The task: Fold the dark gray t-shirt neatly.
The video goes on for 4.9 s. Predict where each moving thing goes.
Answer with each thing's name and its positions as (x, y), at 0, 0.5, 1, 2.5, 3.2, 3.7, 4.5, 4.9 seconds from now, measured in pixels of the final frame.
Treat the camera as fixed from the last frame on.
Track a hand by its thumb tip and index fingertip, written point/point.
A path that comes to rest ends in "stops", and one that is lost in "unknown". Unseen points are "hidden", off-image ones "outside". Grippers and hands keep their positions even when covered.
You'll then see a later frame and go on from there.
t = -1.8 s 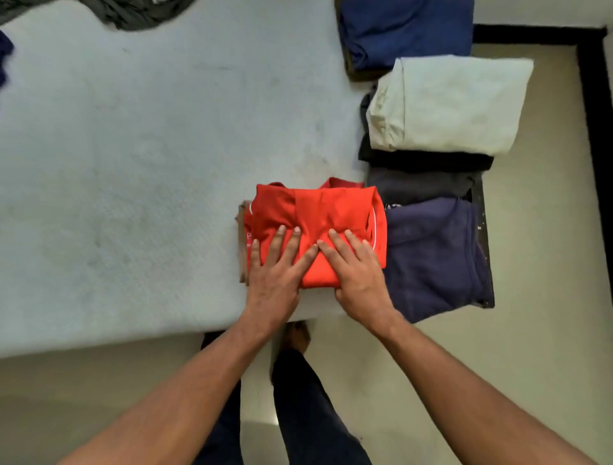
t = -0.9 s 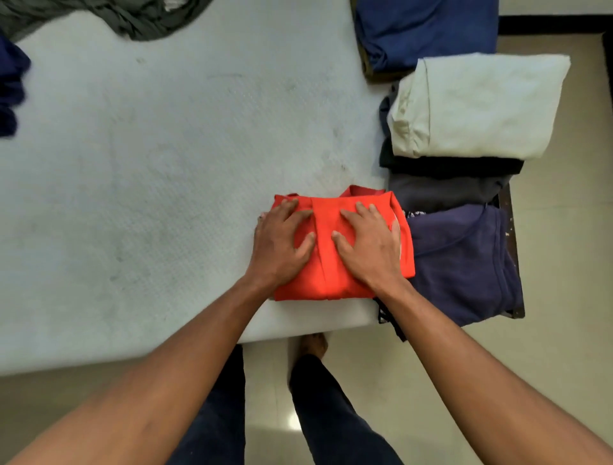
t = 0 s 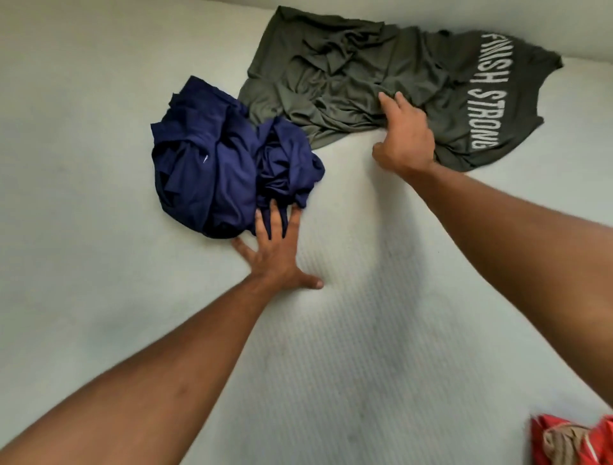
dark gray "FINISH STRONG" t-shirt: (393, 82) (396, 87) (443, 162) (408, 236) (384, 287) (380, 318) (369, 333) (355, 340)
left hand: (328, 286)/(291, 202) (326, 286)/(290, 200) (326, 285)/(291, 202) (322, 326)/(316, 287) (258, 401)/(259, 392) (385, 215)/(385, 196) (361, 222)/(369, 223) (321, 252)/(332, 244)
right hand: (380, 145)/(383, 99) (322, 128)/(313, 109) (441, 314)/(438, 306) (414, 364)/(430, 343) outside (484, 262)/(492, 258) (435, 306)/(439, 296) (439, 328)/(437, 317)

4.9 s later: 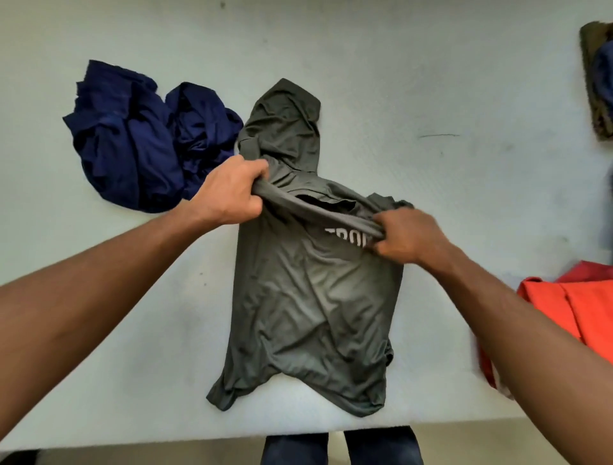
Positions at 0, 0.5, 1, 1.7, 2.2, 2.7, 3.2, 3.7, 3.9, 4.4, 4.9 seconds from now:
dark gray "FINISH STRONG" t-shirt: (311, 273) (342, 242) (364, 168) (359, 161) (355, 188) (343, 209) (345, 221) (354, 242) (352, 229) (354, 243) (385, 223)
left hand: (250, 199)/(254, 188) (265, 110)/(283, 94) (342, 102)/(326, 67) (278, 258)/(271, 265) (261, 284)/(255, 285) (261, 335)/(248, 339) (232, 343)/(230, 361) (233, 391)/(223, 390) (252, 371)/(236, 348) (423, 183)/(429, 172) (494, 129)/(499, 112)
right hand: (373, 242)/(372, 233) (513, 170)/(504, 150) (456, 105)/(465, 81) (394, 264)/(399, 252) (446, 290)/(453, 282) (414, 337)/(428, 323) (469, 388)/(464, 362) (447, 433)/(442, 425) (441, 400)/(448, 399) (498, 145)/(501, 152) (567, 157)/(569, 159)

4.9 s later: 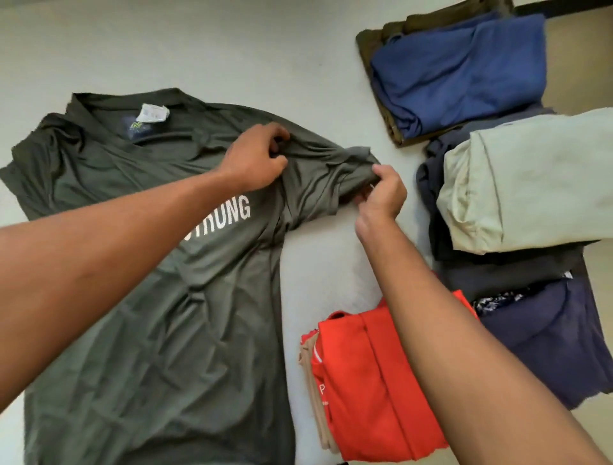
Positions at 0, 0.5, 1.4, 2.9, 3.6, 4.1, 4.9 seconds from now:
dark gray "FINISH STRONG" t-shirt: (177, 283) (185, 271) (190, 275) (147, 304) (126, 302) (121, 285) (163, 263)
left hand: (282, 156)/(287, 136) (323, 151)/(329, 138) (337, 136)/(350, 128) (44, 246)/(46, 230) outside outside (110, 171)/(86, 135)
right hand: (360, 173)/(361, 174) (357, 169)/(355, 154) (355, 199)/(376, 169) (131, 175)/(111, 167) (26, 152)/(16, 151) (22, 124)/outside (167, 109)/(167, 82)

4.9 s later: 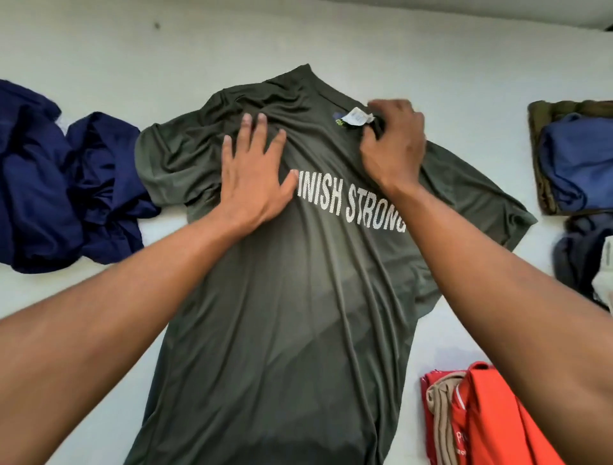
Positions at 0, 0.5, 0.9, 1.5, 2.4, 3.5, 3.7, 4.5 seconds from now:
dark gray "FINISH STRONG" t-shirt: (306, 268) (310, 256) (315, 268) (305, 301) (325, 319) (346, 280) (310, 280) (301, 280)
left hand: (294, 171)/(278, 130) (330, 134)/(312, 92) (292, 286)/(289, 245) (183, 428)/(165, 415) (219, 440)/(225, 420) (461, 227)/(466, 233) (386, 226)/(391, 236) (184, 192)/(175, 206)
right hand: (369, 129)/(372, 103) (449, 120)/(455, 118) (334, 292)/(349, 263) (358, 462)/(383, 456) outside/(400, 459) (493, 182)/(523, 189) (409, 185)/(415, 183) (177, 139)/(156, 103)

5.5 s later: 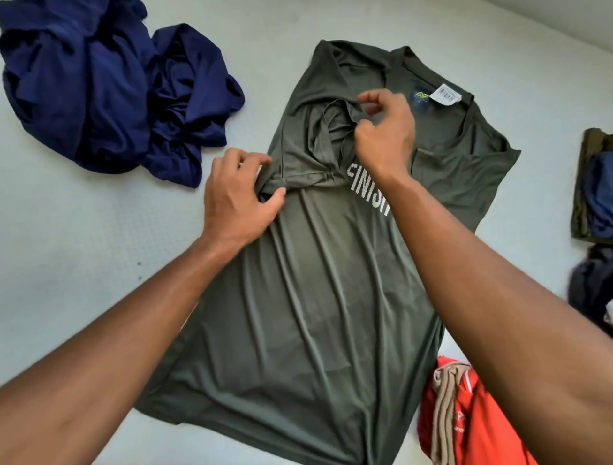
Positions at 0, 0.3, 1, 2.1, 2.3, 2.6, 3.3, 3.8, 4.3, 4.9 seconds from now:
dark gray "FINISH STRONG" t-shirt: (330, 254) (334, 255) (351, 289) (406, 273) (408, 287) (407, 286) (401, 324) (405, 327) (396, 414) (430, 286)
left hand: (279, 193)/(263, 166) (254, 258)/(233, 259) (254, 350)/(252, 328) (406, 413)/(393, 414) (344, 367)/(326, 351) (329, 387)/(313, 367) (334, 405)/(321, 389) (323, 435)/(321, 410) outside (427, 225)/(437, 231)
right hand: (366, 130)/(353, 98) (323, 134)/(288, 93) (377, 120)/(361, 113) (504, 224)/(498, 194) (435, 299)/(426, 276) (369, 406)/(394, 373) (372, 432)/(384, 443) (372, 450)/(381, 427) outside (497, 266)/(488, 255)

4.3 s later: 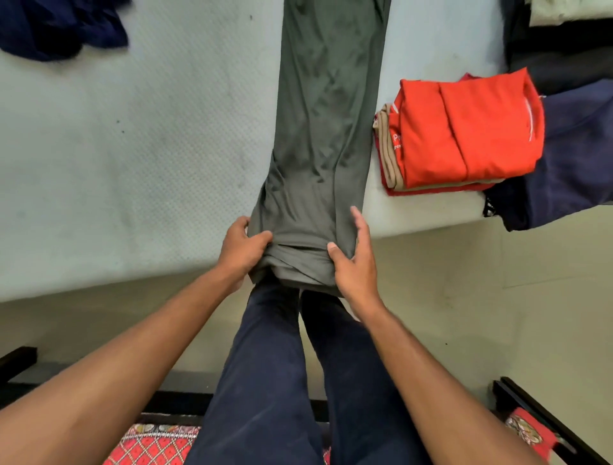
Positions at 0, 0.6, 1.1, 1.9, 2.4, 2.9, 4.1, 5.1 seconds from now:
dark gray "FINISH STRONG" t-shirt: (321, 134) (332, 41) (331, 31) (331, 47) (331, 40) (332, 33) (309, 86) (318, 82)
left hand: (266, 234)/(263, 223) outside (298, 66)/(300, 54) (332, 3)/(329, 3) outside outside (263, 116)/(266, 128) (301, 98)/(299, 60)
right hand: (329, 247)/(342, 214) outside (332, 90)/(337, 73) outside outside outside (325, 139)/(320, 137) (308, 109)/(326, 81)

